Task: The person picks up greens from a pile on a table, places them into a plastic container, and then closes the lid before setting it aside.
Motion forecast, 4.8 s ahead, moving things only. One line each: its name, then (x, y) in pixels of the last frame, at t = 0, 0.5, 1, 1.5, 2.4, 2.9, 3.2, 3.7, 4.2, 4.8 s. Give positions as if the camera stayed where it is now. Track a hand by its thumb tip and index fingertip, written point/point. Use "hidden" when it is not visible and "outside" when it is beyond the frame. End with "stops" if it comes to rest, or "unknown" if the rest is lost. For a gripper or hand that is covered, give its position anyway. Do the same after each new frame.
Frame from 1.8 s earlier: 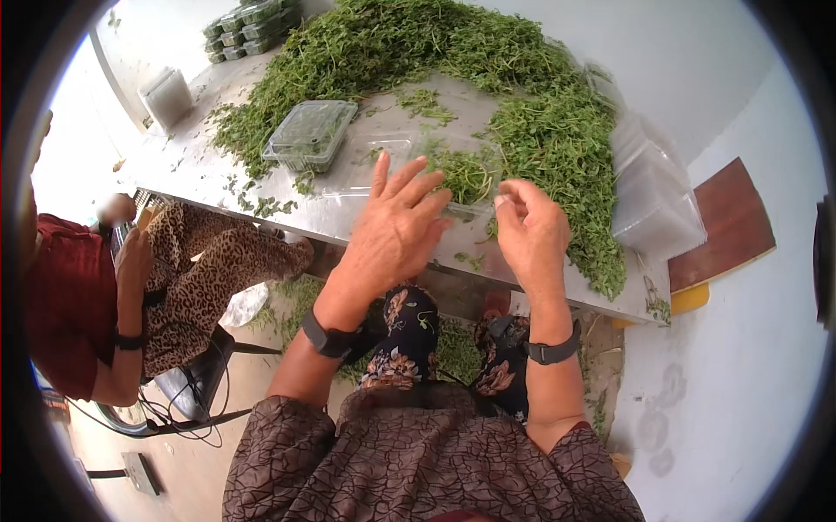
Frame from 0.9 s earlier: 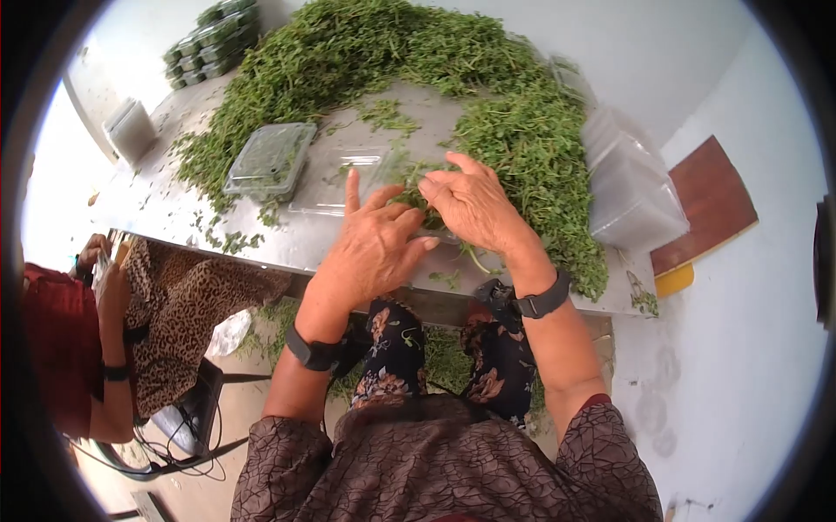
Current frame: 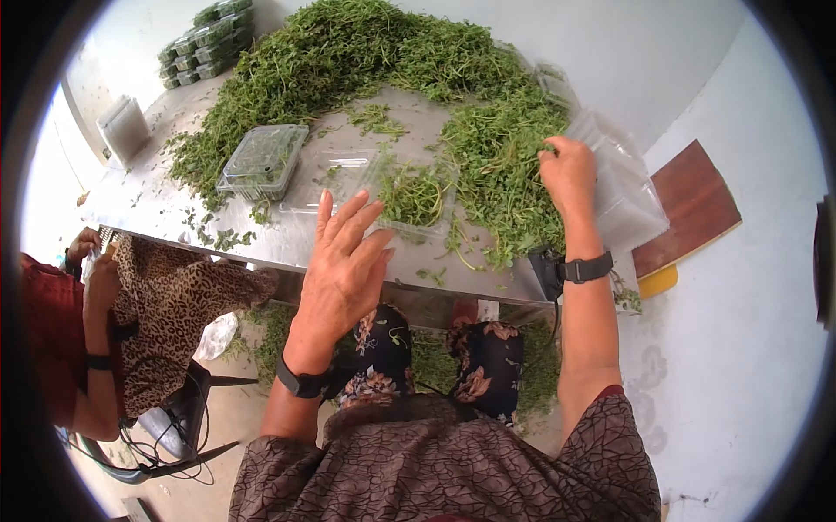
large bunch of leafy greens: hidden (526, 149) (539, 145) (518, 172) (507, 173) (499, 180) (497, 168) (503, 212) (495, 253) (502, 292)
left hand: (379, 253)/(389, 236) (382, 261)/(394, 247) (408, 275)/(422, 261) (473, 215)/(463, 164) (468, 148)/(486, 136) (438, 151)/(459, 138) (429, 151)/(453, 136) (449, 176)/(472, 171) (478, 242)/(496, 228) (463, 257)/(503, 248)
right hand: (542, 153)/(542, 143) (497, 182)/(526, 147) (552, 158)/(547, 153) (548, 163)/(543, 153) (518, 170)/(513, 163) (564, 176)/(559, 173) (557, 176)/(574, 176) (549, 207)/(549, 184) (514, 252)/(510, 243) (536, 270)/(519, 281)

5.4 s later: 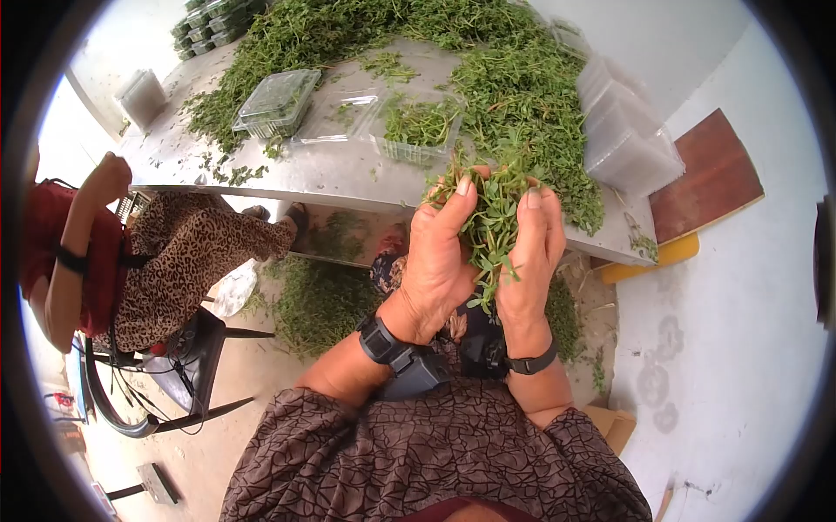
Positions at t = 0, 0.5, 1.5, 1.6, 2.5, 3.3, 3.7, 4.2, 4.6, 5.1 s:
large bunch of leafy greens: (492, 215) (497, 213) (571, 239) (579, 238) (604, 228) (530, 191) (545, 176) (531, 170) (489, 142) (476, 144)
left hand: (468, 183)/(487, 170) (460, 185)/(499, 176) (513, 191)/(542, 187) (525, 192)/(553, 189) (548, 193)/(546, 196) (448, 177)/(448, 167) (403, 74)/(406, 74) (412, 125)/(434, 117) (470, 136)/(458, 119) (441, 127)/(457, 110)
right hand: (524, 191)/(520, 178) (514, 206)/(521, 184) (581, 229)/(559, 228) (596, 227)/(569, 220) (610, 220)/(596, 221) (535, 179)/(506, 184) (559, 168)/(521, 170) (539, 151)/(514, 146) (509, 127)/(499, 124) (511, 122)/(500, 121)

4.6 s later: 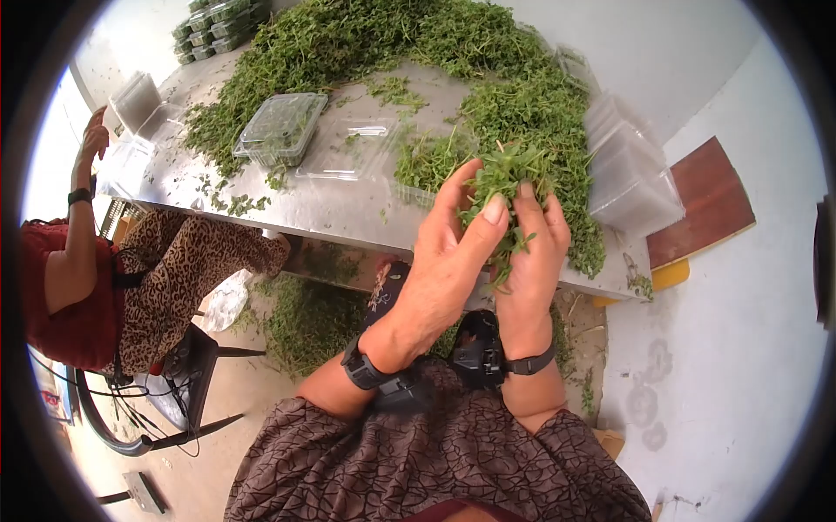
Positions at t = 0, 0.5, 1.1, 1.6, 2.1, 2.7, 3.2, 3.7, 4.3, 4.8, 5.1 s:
large bunch of leafy greens: (506, 196) (492, 196) (431, 144) (423, 152) (431, 145) (438, 152) (436, 162) (423, 159) stops
left hand: (493, 199)/(476, 169) (461, 181)/(476, 160) (400, 97)/(408, 88) (365, 109)/(388, 97) (436, 180)/(432, 155) (429, 196)/(421, 173) (424, 215)/(418, 200) (419, 220)/(421, 202) (381, 181)/(390, 157) (414, 203)/(414, 190) (414, 188)/(406, 180)
right hand: (528, 184)/(518, 179) (531, 181)/(519, 177) (450, 118)/(446, 124) (455, 139)/(470, 122) (447, 166)/(449, 149) (469, 159)/(466, 133) (468, 161)/(460, 147) (442, 156)/(428, 139) (463, 151)/(447, 117) (440, 189)/(439, 174) (451, 180)/(446, 162)

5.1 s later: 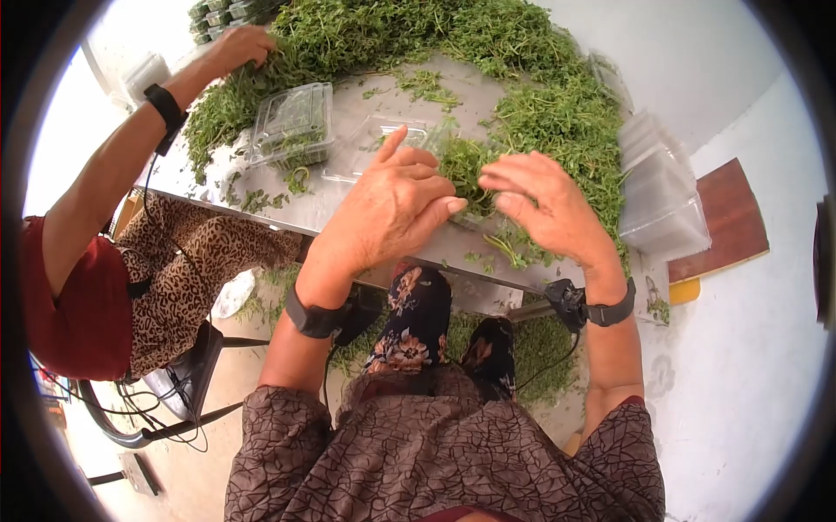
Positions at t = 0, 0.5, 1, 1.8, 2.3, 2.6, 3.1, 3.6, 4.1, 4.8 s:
left hand: (456, 205)/(445, 193) (482, 214)/(469, 193) (484, 216)/(463, 203) (477, 200)/(472, 177) (486, 207)/(472, 189) (482, 203)/(470, 189) (482, 201)/(467, 193) (481, 206)/(472, 180) (437, 209)/(449, 195) (435, 207)/(445, 175)
right hand: (496, 199)/(489, 177) (501, 162)/(501, 145) (480, 151)/(479, 138) (504, 155)/(503, 146) (504, 186)/(505, 174) (493, 190)/(491, 177) (502, 175)/(500, 161) (545, 161)/(545, 140) (563, 193)/(568, 164) (573, 132)/(570, 133)

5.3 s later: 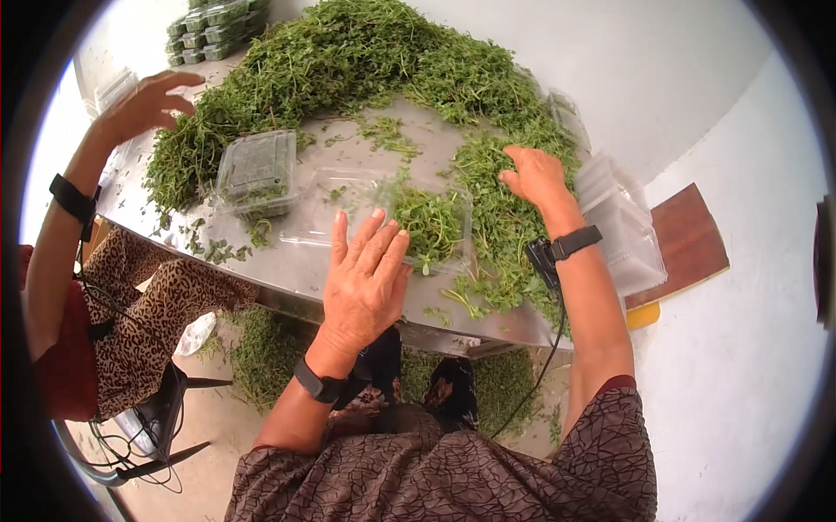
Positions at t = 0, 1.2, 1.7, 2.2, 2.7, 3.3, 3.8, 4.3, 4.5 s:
small bunch of leafy greens: (525, 163) (618, 159) (631, 171) (533, 265) (436, 282) (382, 279) (321, 266) (321, 271) (321, 279)
left hand: (391, 269)/(406, 233) (395, 264)/(406, 232) (513, 322)/(519, 270) (480, 248)/(521, 218) (388, 235)/(432, 241) (337, 248)/(366, 244) (278, 246)/(297, 237) (275, 252)/(297, 240) (276, 255)/(299, 244)
right hand: (503, 171)/(507, 156) (638, 178)/(635, 173) (642, 189)/(642, 186) (552, 273)/(548, 260) (503, 331)/(525, 291) (469, 336)/(471, 329) (546, 280)/(539, 269) (484, 240)/(483, 229) (459, 236)/(469, 217)

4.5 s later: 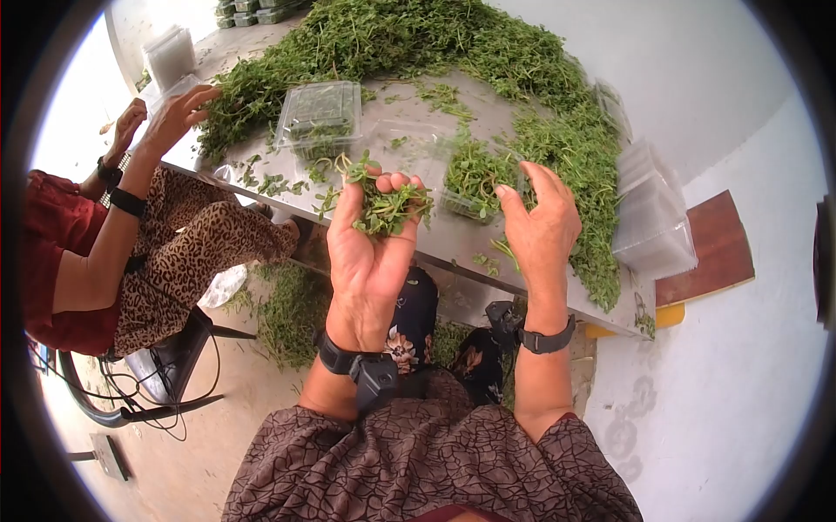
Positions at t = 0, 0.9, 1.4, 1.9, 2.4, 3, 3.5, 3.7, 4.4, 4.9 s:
small bunch of leafy greens: (383, 205) (401, 215) (454, 242) (456, 250) (421, 234) (381, 224) (397, 223) (419, 234) (471, 261) (474, 262)
left hand: (342, 178)/(367, 169) (362, 186)/(393, 178) (424, 215)/(463, 207) (422, 216)/(465, 205) (393, 206)/(419, 197) (351, 204)/(377, 190) (371, 204)/(404, 183) (392, 217)/(435, 188) (465, 240)/(503, 231) (469, 250)/(486, 237)
right hand: (512, 188)/(522, 171) (508, 233)/(526, 188) (473, 269)/(492, 228) (505, 266)/(507, 253) (557, 236)/(543, 223) (501, 164)/(498, 139) (496, 213)/(496, 180) (458, 260)/(463, 220) (502, 266)/(505, 262) (498, 279)/(511, 232)

